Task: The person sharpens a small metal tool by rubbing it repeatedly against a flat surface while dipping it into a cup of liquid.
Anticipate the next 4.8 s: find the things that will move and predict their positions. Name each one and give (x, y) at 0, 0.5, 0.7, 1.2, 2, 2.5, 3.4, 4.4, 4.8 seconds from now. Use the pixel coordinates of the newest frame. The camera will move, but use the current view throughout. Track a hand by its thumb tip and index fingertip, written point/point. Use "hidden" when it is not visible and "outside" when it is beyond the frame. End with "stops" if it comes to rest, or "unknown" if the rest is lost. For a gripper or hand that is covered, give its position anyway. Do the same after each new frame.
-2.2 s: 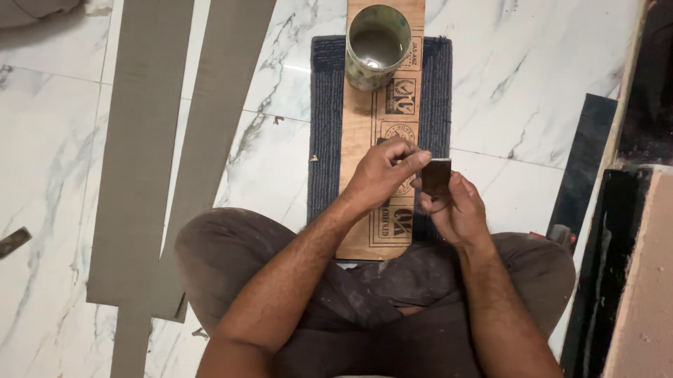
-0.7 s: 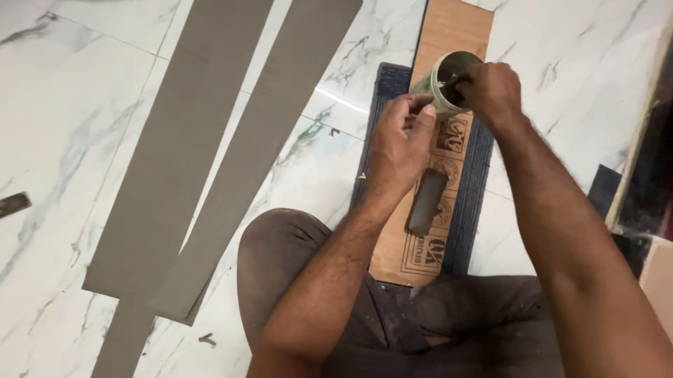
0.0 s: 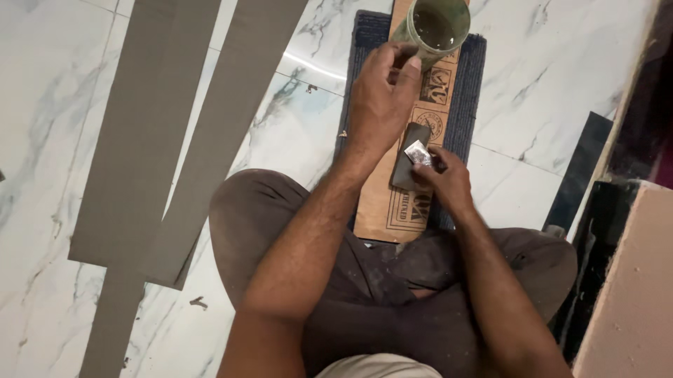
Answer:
small flat metal blade: (419, 154) (472, 148) (504, 148) (535, 152) (463, 152) (424, 147) hidden hidden hidden
left hand: (414, 62)/(411, 48) (420, 74)/(416, 62) (421, 81)/(418, 67) (426, 81)/(419, 68) (419, 73)/(416, 60) (417, 65)/(411, 51) stops
right hand: (419, 167)/(429, 151) (469, 168)/(474, 142) (489, 177)/(514, 142) (538, 203)/(522, 150) (458, 170)/(469, 137) (425, 161)/(423, 143) (418, 150)/(422, 146) (425, 156)/(427, 139) (423, 167)/(424, 147)

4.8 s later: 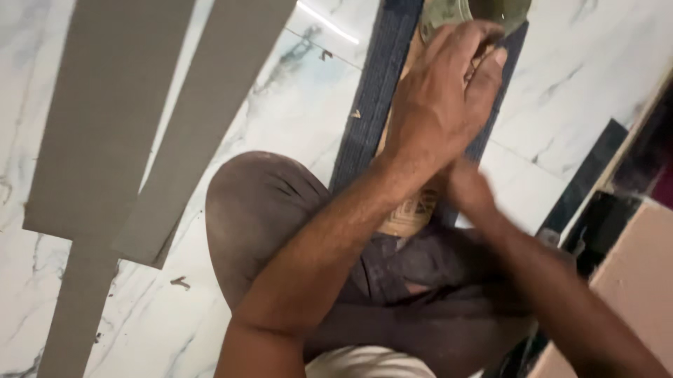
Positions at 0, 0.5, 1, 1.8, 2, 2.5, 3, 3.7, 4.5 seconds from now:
right hand: (436, 164)/(440, 141) (436, 159)/(444, 134) (436, 155)/(446, 126) (436, 156)/(442, 129) (447, 142)/(455, 119) (441, 159)/(452, 139) (441, 163)/(450, 149) (438, 166)/(440, 148) (442, 146)/(449, 125)

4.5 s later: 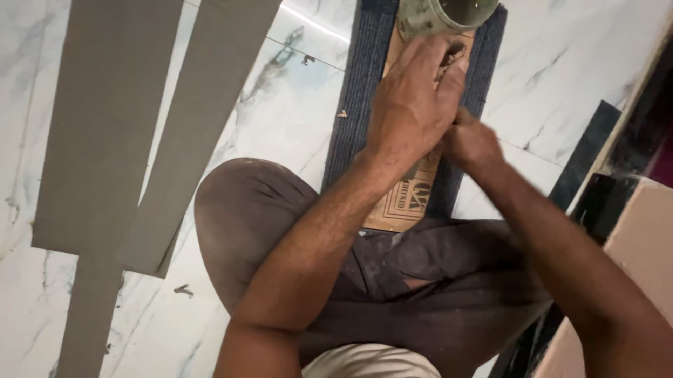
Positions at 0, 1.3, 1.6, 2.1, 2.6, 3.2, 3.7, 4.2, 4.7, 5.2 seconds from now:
small flat metal blade: hidden hidden hidden hidden hidden hidden (465, 83) (521, 194) (543, 209) (541, 201)
dark gray rectangular sharpening stone: hidden hidden hidden hidden hidden hidden (411, 159) (435, 145) (432, 151) (431, 144)
left hand: (458, 68)/(449, 43) (466, 67)/(455, 46) (465, 69)/(454, 50) (465, 71)/(455, 44) (463, 77)/(452, 50) (466, 71)/(454, 44) (451, 72)/(442, 52) (442, 158)/(421, 133) (432, 182)/(404, 152) (428, 173)/(406, 145)
right hand: (427, 148)/(433, 128) (423, 160)/(426, 135) (421, 164)/(422, 141) (427, 158)/(428, 143) (432, 150)/(434, 131) (420, 163)/(420, 147) (468, 99)/(471, 83) (550, 199)/(514, 186) (570, 217)/(533, 200) (563, 221)/(525, 188)

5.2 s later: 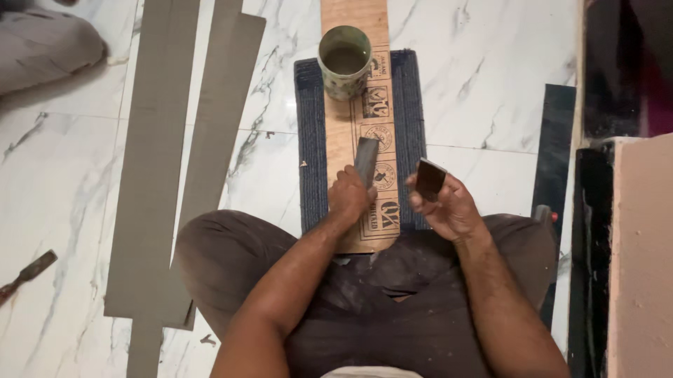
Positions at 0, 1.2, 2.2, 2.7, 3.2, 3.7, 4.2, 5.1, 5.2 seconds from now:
small flat metal blade: (429, 180) (372, 87) hidden hidden hidden hidden (359, 139) (365, 166) (363, 132)
dark gray rectangular sharpening stone: (364, 167) (316, 150) hidden hidden hidden hidden (349, 151) (357, 156) (355, 153)
left hand: (376, 190)/(351, 174) (307, 104)/(292, 97) (316, 106)/(300, 99) (318, 113)/(304, 108) (312, 108)/(298, 105) (314, 110)/(299, 104) (333, 167)/(333, 170) (342, 176)/(335, 173) (346, 181)/(337, 176)
right hand: (447, 189)/(418, 174) (387, 91)/(386, 82) (371, 175)/(374, 166) (386, 158)/(391, 152) (367, 176)/(370, 167) (373, 155)/(384, 152) (359, 150)/(364, 137) (359, 159)/(369, 153) (362, 150)/(371, 143)

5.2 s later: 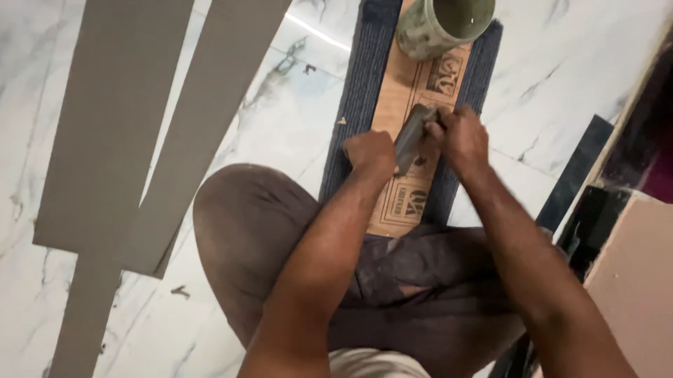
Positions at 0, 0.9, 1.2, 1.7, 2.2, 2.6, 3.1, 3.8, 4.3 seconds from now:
small flat metal blade: (432, 119) (428, 138) (480, 127) (503, 181) (490, 178) (473, 179) (470, 169) (450, 19) (423, 140)
dark gray rectangular sharpening stone: (410, 138) (412, 134) (406, 137) (415, 135) (420, 147) (407, 150) (408, 148) (408, 148) (401, 136)
left hand: (391, 167)/(381, 157) (392, 167)/(378, 151) (394, 177)/(379, 163) (411, 165)/(390, 136) (440, 119)/(409, 111) (438, 120)/(417, 104) (447, 132)/(406, 114) (420, 113)/(391, 110) (395, 154)/(393, 148)
right hand: (424, 140)/(434, 133) (422, 137)/(429, 132) (495, 126)/(480, 119) (531, 182)/(500, 172) (511, 178)/(482, 174) (488, 179)/(467, 173) (480, 179)/(489, 159) (458, 22)/(458, 9) (443, 142)/(441, 131)

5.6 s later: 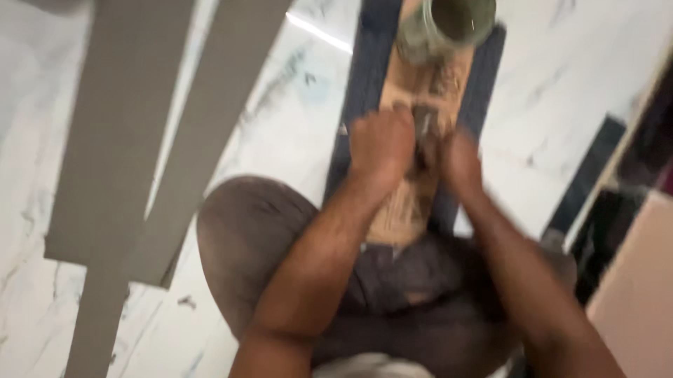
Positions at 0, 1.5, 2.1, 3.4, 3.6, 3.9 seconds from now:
small flat metal blade: (430, 131) (463, 151) (452, 155) (484, 145) stops
left hand: (397, 121)/(395, 115) (455, 145)/(440, 144) (455, 133)/(432, 151) (424, 164)/(479, 123) (425, 166)/(485, 134) (427, 161)/(477, 128)
right hand: (418, 151)/(428, 150) (451, 160)/(481, 137) (443, 166)/(470, 146) (469, 156)/(501, 139) (474, 156)/(504, 138) (475, 155)/(504, 136)

